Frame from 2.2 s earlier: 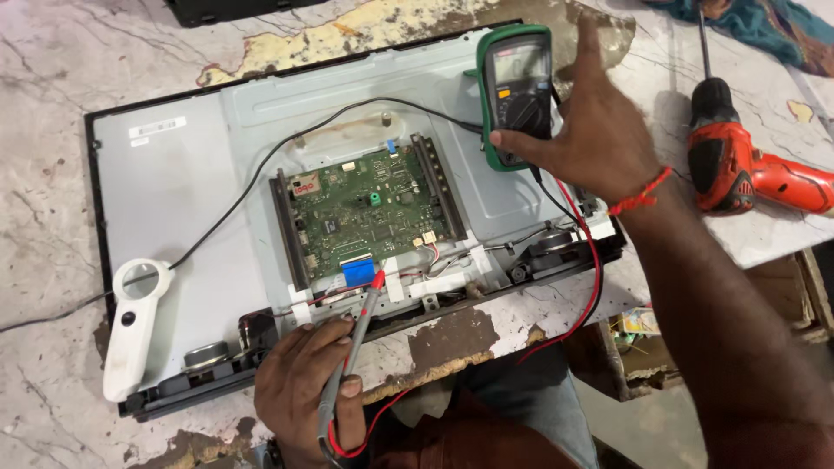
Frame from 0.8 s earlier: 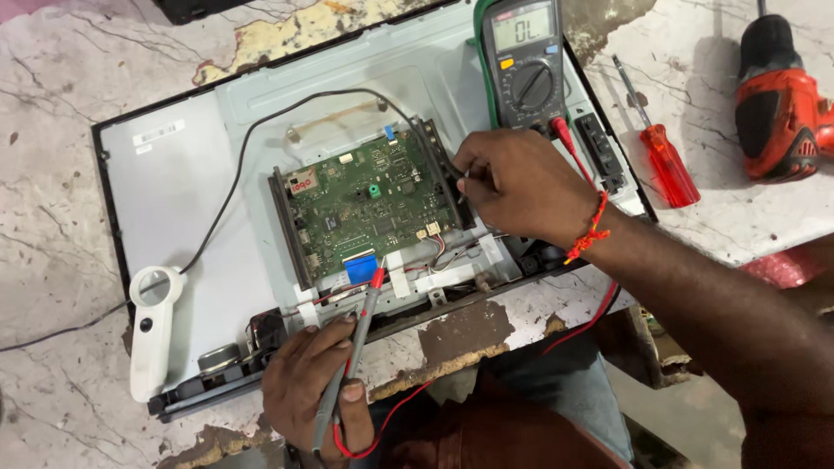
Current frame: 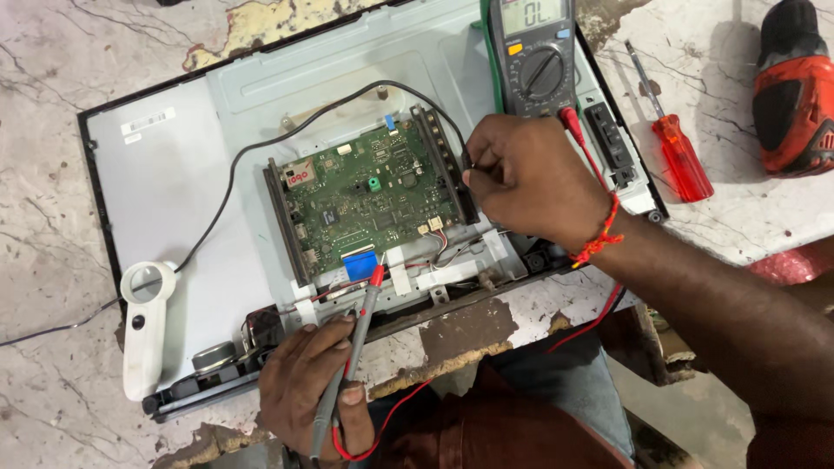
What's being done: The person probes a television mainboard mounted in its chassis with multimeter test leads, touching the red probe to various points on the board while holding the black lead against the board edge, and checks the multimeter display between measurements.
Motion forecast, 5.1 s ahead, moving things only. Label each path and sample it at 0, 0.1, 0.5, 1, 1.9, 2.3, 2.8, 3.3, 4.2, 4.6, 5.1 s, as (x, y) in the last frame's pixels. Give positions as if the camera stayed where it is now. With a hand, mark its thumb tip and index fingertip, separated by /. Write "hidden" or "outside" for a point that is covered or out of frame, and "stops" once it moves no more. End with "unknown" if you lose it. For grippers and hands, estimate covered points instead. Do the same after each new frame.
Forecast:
red-tipped test probe with red lead: (361, 326) (362, 325) (363, 326) (360, 335) (476, 243) (478, 230) (481, 212) (496, 219) (464, 230) (443, 246) (439, 246)
grey test probe with black lead: (325, 410) (325, 410) (328, 411) (341, 407) (376, 381) (382, 375) (367, 390) (363, 388) stops
left hand: (351, 372)/(340, 343) (351, 374)/(340, 344) (355, 373)/(345, 342) (358, 372)/(351, 341) (403, 340)/(356, 336) (399, 340)/(359, 338) stops
right hand: (471, 178)/(478, 166) (471, 183)/(478, 169) (471, 179)/(460, 150) (432, 285)/(398, 264) (447, 234)/(445, 215) (476, 199)/(483, 187) (429, 194)/(448, 179) (444, 209)/(452, 192) (418, 235)/(415, 211) (406, 251)/(400, 232) (407, 254)/(398, 234)

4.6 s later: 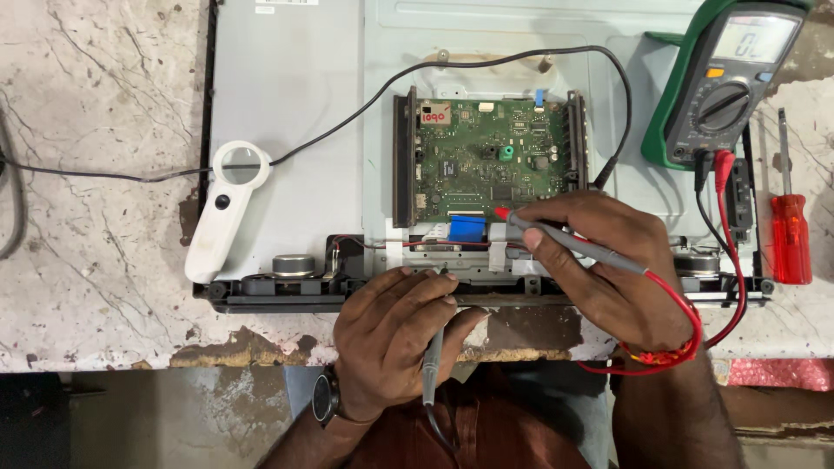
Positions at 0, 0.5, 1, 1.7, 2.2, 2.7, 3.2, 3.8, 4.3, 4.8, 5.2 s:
green and grey digital multimeter: (721, 86) (721, 86) (721, 86) (721, 86) (721, 86) (721, 86) (720, 77) (734, 74) stops
red-tipped test probe with red lead: (571, 242) (568, 240) (563, 245) (563, 244) (596, 240) outside (778, 96) outside (787, 99) (802, 105) outside
grey test probe with black lead: (433, 348) (431, 347) (418, 343) (419, 342) (414, 342) (414, 336) (405, 340) (401, 334) stops
left hand: (477, 319)/(447, 306) (480, 319)/(446, 306) (473, 316)/(437, 301) (471, 316)/(438, 301) (468, 315)/(434, 299) (463, 310)/(433, 297) (460, 311)/(430, 295) (454, 309)/(426, 291) stops
right hand: (528, 233)/(525, 213) (529, 237)/(525, 214) (527, 244)/(524, 219) (523, 243)/(522, 220) (555, 233)/(542, 199) (759, 127)/(808, 92) (721, 98)/(758, 96) (751, 112)/(812, 100) (727, 114)/(757, 86) (726, 117)/(763, 101) outside

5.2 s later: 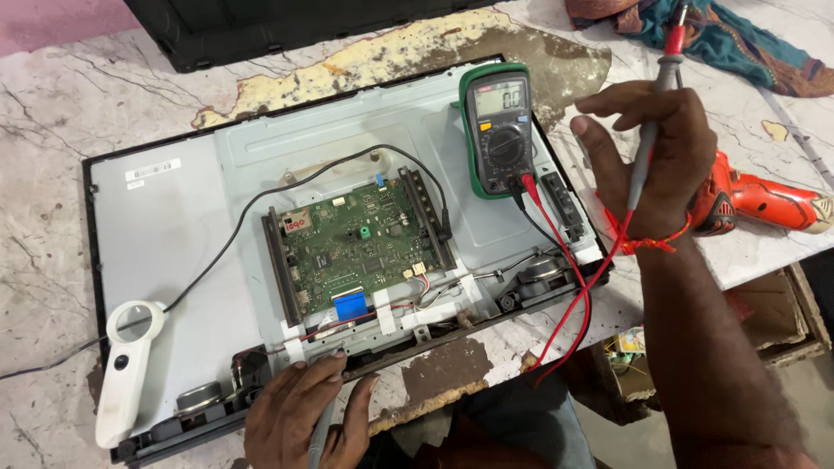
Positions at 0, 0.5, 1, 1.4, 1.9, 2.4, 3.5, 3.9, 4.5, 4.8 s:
red-tipped test probe with red lead: (653, 117) (517, 277) (474, 279) (470, 279) (465, 281) (456, 286) (460, 283) stops
grey test probe with black lead: (323, 422) (335, 424) (338, 421) (340, 422) (337, 425) (331, 430) (333, 425) (336, 422) (334, 424) (330, 428)
right hand: (578, 123)/(621, 126) (471, 260)/(466, 232) (431, 273)/(426, 257) (434, 279)/(424, 265) (429, 280)/(419, 268) stops

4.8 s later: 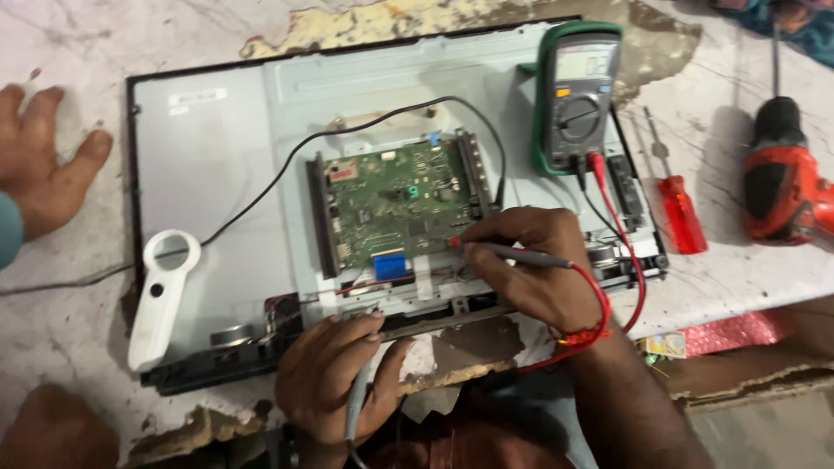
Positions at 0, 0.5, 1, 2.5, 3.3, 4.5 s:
red-tipped test probe with red lead: (511, 253) (514, 249) (510, 250) (535, 220) (532, 221) (340, 281)
left hand: (409, 344)/(371, 336) (410, 344)/(370, 337) (411, 345)/(370, 337) (403, 336)/(369, 329) (409, 340)/(373, 331) (329, 246)/(320, 267)
right hand: (477, 253)/(468, 241) (478, 249)/(468, 236) (477, 252)/(468, 238) (502, 203)/(493, 186) (499, 209)/(489, 187) (457, 324)/(476, 204)

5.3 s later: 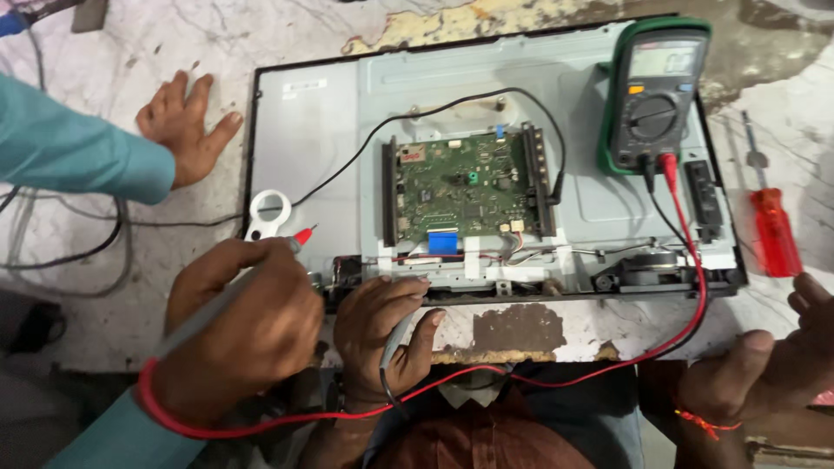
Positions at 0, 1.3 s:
left hand: (240, 240)/(235, 236) (421, 223)/(452, 219)
right hand: (755, 334)/(822, 297) (731, 328)/(766, 287)

